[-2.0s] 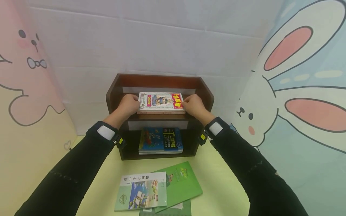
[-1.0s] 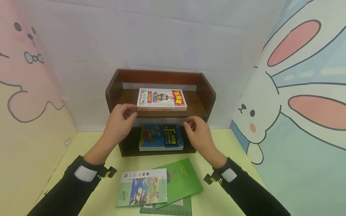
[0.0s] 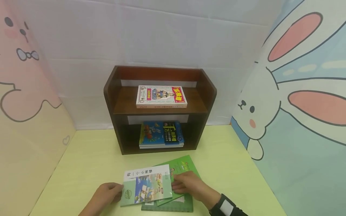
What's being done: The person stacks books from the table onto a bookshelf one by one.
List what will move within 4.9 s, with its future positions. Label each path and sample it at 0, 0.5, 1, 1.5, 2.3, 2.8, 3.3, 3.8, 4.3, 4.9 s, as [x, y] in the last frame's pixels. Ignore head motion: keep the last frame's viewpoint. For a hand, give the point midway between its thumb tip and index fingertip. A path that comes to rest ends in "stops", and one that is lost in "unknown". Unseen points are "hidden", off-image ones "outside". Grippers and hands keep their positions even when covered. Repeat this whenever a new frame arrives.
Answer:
pale green and white illustrated book: [147, 185] [153, 185] [157, 179] [159, 174] [161, 139] [161, 126] [161, 128] [162, 132] stops
left hand: [123, 188] [130, 189] [134, 183] [134, 178] [138, 141] [140, 126] [140, 129] [142, 132] [144, 135] [144, 136]
right hand: [174, 179] [174, 181] [179, 176] [181, 173] [182, 138] [180, 126] [179, 127] [178, 131] stops

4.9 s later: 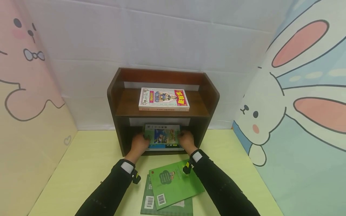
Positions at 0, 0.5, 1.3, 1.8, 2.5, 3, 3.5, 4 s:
bright green book: [176, 183] [176, 183] [176, 183] [174, 186] [167, 181] [165, 172] [163, 150] [163, 114]
left hand: [145, 137] [143, 149] [147, 187] [149, 188] [139, 180] [133, 168] [130, 144] [134, 111]
right hand: [179, 135] [184, 146] [198, 175] [193, 183] [189, 178] [192, 169] [193, 148] [191, 117]

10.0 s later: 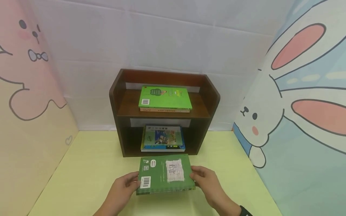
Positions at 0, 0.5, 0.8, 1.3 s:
dark green book: [165, 174] [163, 146] [162, 137] hidden
left hand: [140, 177] [134, 149] [132, 140] unknown
right hand: [190, 170] [191, 146] [192, 136] unknown

